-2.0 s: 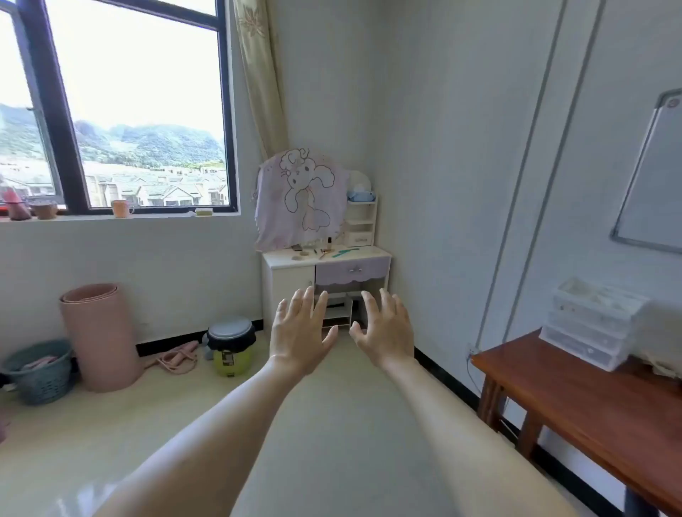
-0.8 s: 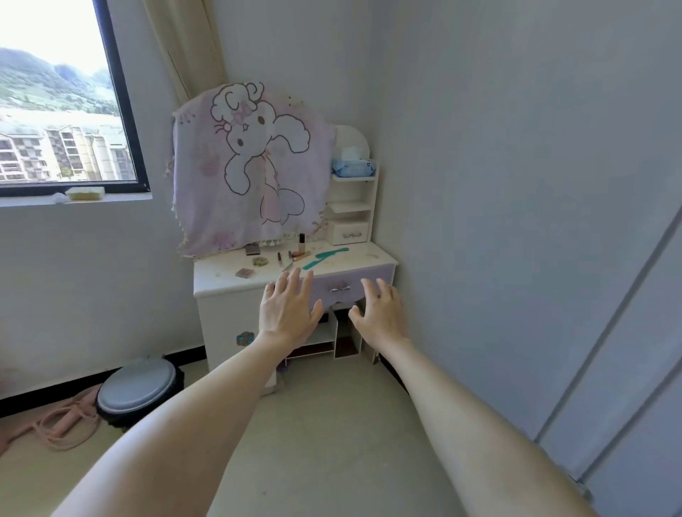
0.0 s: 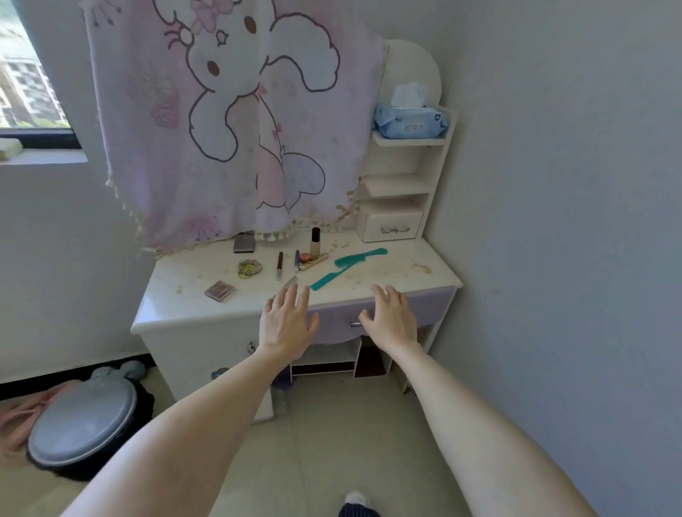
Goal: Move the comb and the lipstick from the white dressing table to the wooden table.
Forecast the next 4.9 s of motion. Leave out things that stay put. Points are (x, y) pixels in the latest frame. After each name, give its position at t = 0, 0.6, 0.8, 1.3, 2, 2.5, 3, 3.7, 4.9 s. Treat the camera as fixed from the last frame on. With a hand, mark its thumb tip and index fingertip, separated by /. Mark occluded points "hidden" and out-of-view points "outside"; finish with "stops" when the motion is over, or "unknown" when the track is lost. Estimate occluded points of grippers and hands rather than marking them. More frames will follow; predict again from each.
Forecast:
teal combs: (348, 264) (348, 264) (350, 261) (345, 267) (359, 265) (364, 267) (370, 252) (445, 290) hidden
slim gold and white lipsticks: (313, 262) (313, 262) (313, 262) (313, 262) (315, 261) (314, 267) (332, 259) (412, 236) hidden
left hand: (317, 310)/(305, 280) (304, 282)/(298, 266) (291, 280)/(289, 272) (287, 302)/(290, 288) (316, 285)/(319, 273) (313, 288)/(315, 273) (322, 274)/(325, 265) (409, 239)/(407, 236) unknown
right hand: (362, 307)/(375, 283) (339, 276)/(334, 261) (335, 276)/(321, 265) (329, 273)/(323, 272) (359, 260)/(355, 259) (361, 266)/(359, 261) (363, 246)/(360, 244) (438, 273)/(443, 279) unknown

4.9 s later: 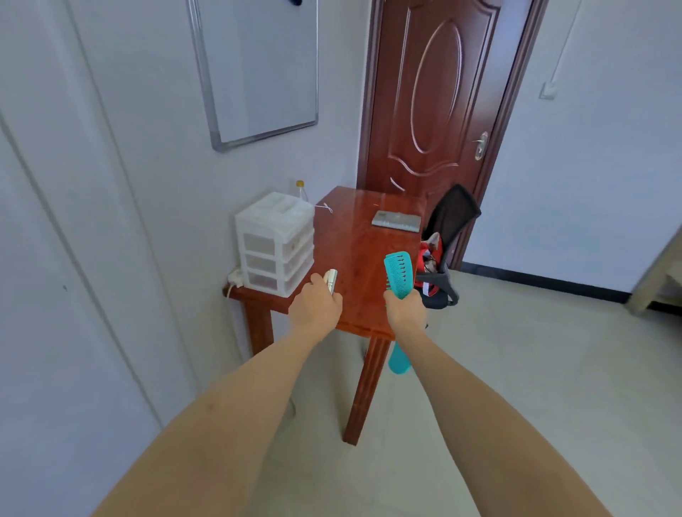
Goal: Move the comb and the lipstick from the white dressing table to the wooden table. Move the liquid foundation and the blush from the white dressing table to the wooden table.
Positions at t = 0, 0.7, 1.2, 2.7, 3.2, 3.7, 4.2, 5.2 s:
teal combs: (400, 304) (368, 266) (353, 274) (355, 275) (348, 274) stops
slim gold and white lipsticks: (330, 281) (334, 250) (331, 266) (341, 268) (341, 264) (325, 267) stops
left hand: (332, 290)/(319, 285) (336, 255)/(327, 250) (333, 268)/(325, 265) (343, 271)/(338, 266) (340, 272)/(340, 262) (344, 261)/(343, 250) (309, 231)/(297, 215) unknown
right hand: (389, 291)/(401, 292) (363, 259)/(371, 262) (350, 271)/(356, 275) (353, 275)/(360, 284) (349, 271)/(350, 284) (354, 265)/(357, 270) (326, 221)/(322, 213) unknown

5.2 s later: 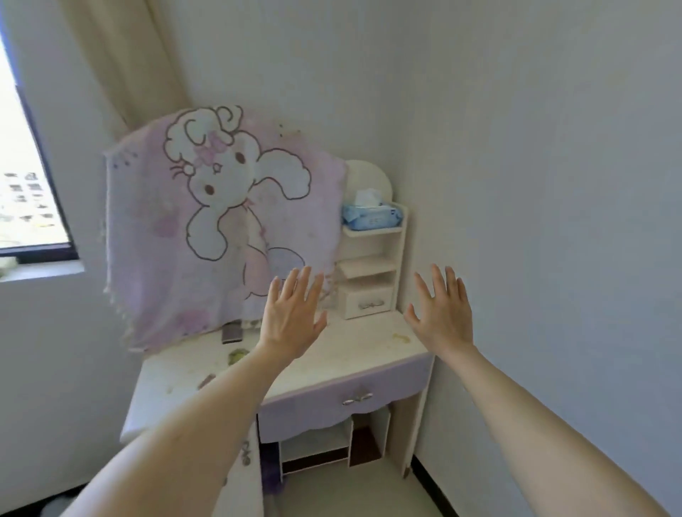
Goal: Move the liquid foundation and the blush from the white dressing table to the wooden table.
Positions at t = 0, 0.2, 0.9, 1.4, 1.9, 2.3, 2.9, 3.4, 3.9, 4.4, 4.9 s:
foundation bottle with black cap: hidden (298, 324) (298, 324) (300, 325) (304, 320) (332, 311) (503, 433) outside hidden hidden hidden
small round pink blush pot: hidden (290, 340) (290, 340) (290, 339) (286, 331) (310, 313) (465, 381) outside hidden hidden hidden
left hand: (325, 310)/(318, 271) (279, 302)/(269, 270) (275, 342)/(265, 326) (291, 354)/(289, 338) (290, 337)/(285, 331) (312, 313)/(308, 309) (469, 389)/(467, 377) outside unknown
right hand: (410, 303)/(417, 283) (345, 286)/(351, 269) (302, 333)/(305, 316) (293, 330)/(300, 321) (299, 327)/(301, 322) (327, 315)/(331, 315) (501, 436)/(491, 436) outside unknown

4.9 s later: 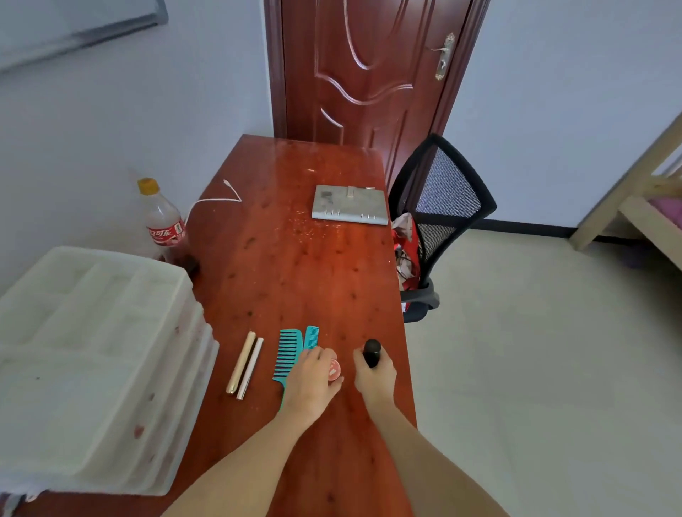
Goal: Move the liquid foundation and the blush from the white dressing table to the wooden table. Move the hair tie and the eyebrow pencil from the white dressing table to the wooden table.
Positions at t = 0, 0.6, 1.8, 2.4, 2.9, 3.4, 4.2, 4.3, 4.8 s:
foundation bottle with black cap: (372, 356) (362, 352) (341, 355) stops
small round pink blush pot: (334, 370) (328, 361) (320, 362) stops
left hand: (345, 370)/(338, 353) (339, 375)/(331, 349) (322, 357)/(306, 314) unknown
right hand: (357, 350)/(356, 355) (337, 356)/(347, 340) (355, 322)/(356, 293) unknown

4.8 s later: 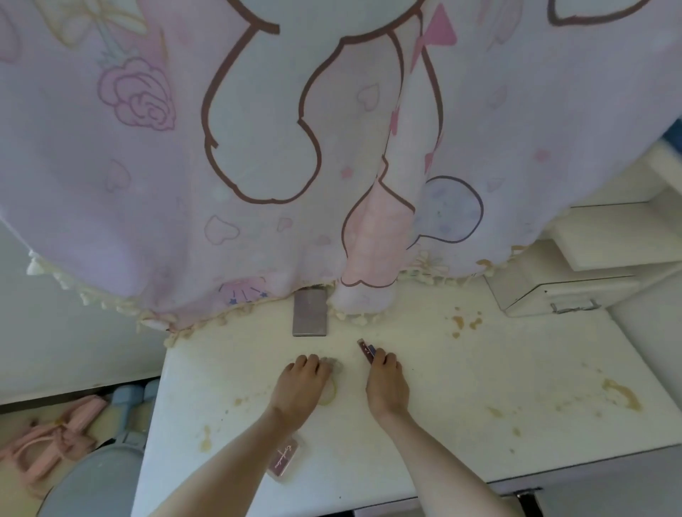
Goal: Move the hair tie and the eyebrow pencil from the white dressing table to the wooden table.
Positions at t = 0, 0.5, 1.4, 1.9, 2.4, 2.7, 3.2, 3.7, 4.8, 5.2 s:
grey and yellow scrunchie hair tie: (329, 373) (391, 370) hidden hidden hidden hidden hidden hidden hidden hidden
red and blue eyebrow pencils: (368, 352) (439, 369) hidden hidden hidden hidden hidden hidden hidden hidden
left hand: (299, 416)/(313, 389) (368, 386)/(376, 369) unknown
right hand: (381, 369)/(381, 353) (448, 385)/(451, 380) unknown

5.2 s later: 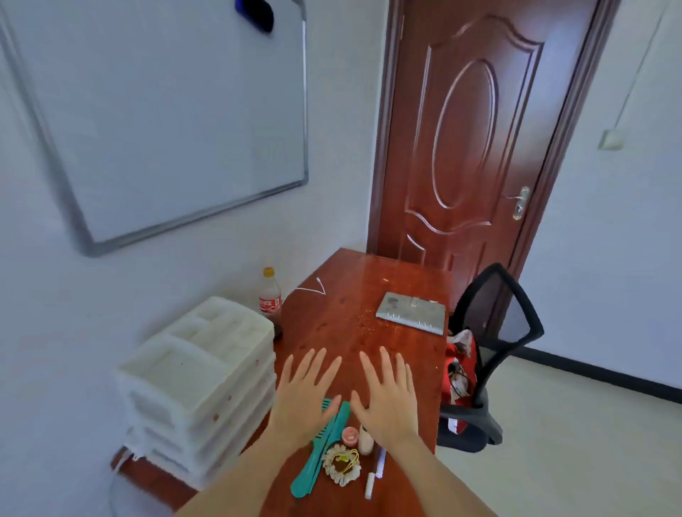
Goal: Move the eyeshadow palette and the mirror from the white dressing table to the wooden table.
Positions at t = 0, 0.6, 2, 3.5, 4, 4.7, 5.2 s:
right hand: (352, 392)/(363, 365) outside unknown

